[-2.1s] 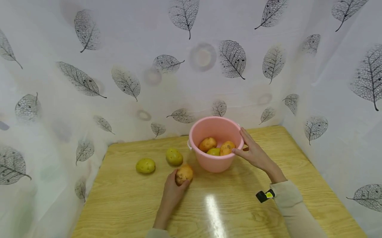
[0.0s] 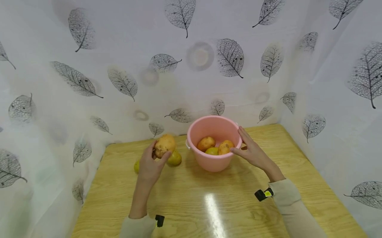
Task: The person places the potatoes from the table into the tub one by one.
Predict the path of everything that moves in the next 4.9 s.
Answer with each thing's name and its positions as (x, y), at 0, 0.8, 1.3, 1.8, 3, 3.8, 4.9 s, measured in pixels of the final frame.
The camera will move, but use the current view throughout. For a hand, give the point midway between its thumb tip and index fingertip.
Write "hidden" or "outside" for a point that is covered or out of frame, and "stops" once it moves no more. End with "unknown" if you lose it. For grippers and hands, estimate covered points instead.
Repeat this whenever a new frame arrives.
orange-brown potato with dark spots: (165, 145) (193, 133) (208, 131) (213, 131) hidden (204, 148) (204, 148)
left hand: (163, 147) (192, 133) (209, 129) (212, 130) (211, 128) (179, 133) (139, 155)

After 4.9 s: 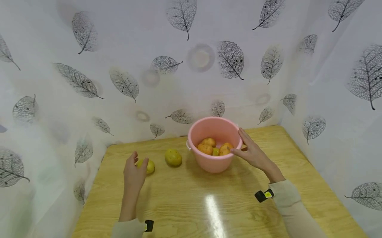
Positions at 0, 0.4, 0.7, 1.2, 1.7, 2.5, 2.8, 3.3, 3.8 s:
yellow-green potato: (147, 167) (147, 167) (147, 167) (147, 167) (145, 166) (145, 164) (145, 164) (144, 163) (144, 157)
left hand: (140, 156) (137, 166) (138, 170) (142, 170) (141, 168) (143, 165) (143, 166) (143, 164) (143, 157)

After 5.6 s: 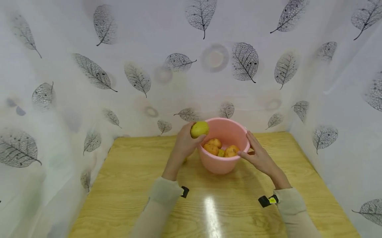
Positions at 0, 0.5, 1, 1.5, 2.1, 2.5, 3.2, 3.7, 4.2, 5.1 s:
yellow-green potato: (200, 130) (214, 131) (222, 140) stops
yellow-green speckled potato: (184, 160) (184, 160) (184, 160) (184, 160) (184, 160) (184, 160) (184, 160) (184, 160) (181, 154) (182, 152)
left hand: (200, 128) (216, 129) (222, 133) (221, 132) (193, 129) (179, 132) (171, 139) (171, 150) (175, 154) (178, 154)

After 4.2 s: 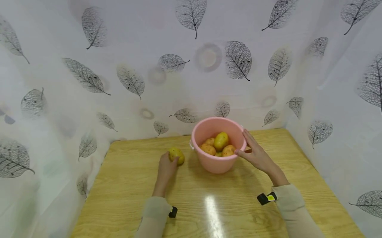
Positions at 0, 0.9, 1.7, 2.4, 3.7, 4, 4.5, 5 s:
yellow-green speckled potato: (176, 156) (177, 154) (177, 153) (171, 147) (186, 128) (202, 127) (210, 129) (208, 138)
left hand: (172, 155) (175, 155) (175, 155) (170, 149) (186, 128) (202, 127) (211, 128) (206, 129)

